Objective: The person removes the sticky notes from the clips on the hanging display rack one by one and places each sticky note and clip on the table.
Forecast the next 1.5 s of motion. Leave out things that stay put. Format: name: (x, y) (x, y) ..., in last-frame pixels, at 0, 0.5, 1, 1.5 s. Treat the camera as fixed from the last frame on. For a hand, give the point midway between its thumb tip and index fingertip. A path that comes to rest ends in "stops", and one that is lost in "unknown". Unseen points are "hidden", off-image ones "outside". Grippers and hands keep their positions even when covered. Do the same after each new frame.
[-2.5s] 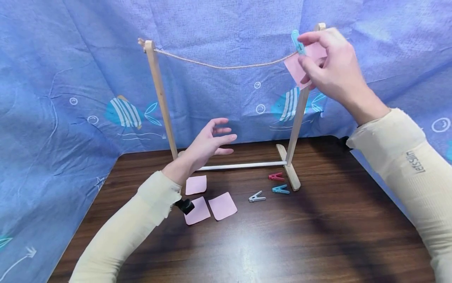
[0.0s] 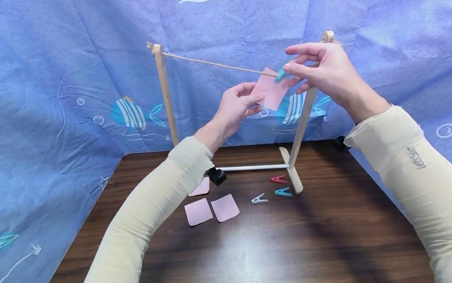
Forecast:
right hand: (287, 59) (286, 69) (292, 71) (295, 67)

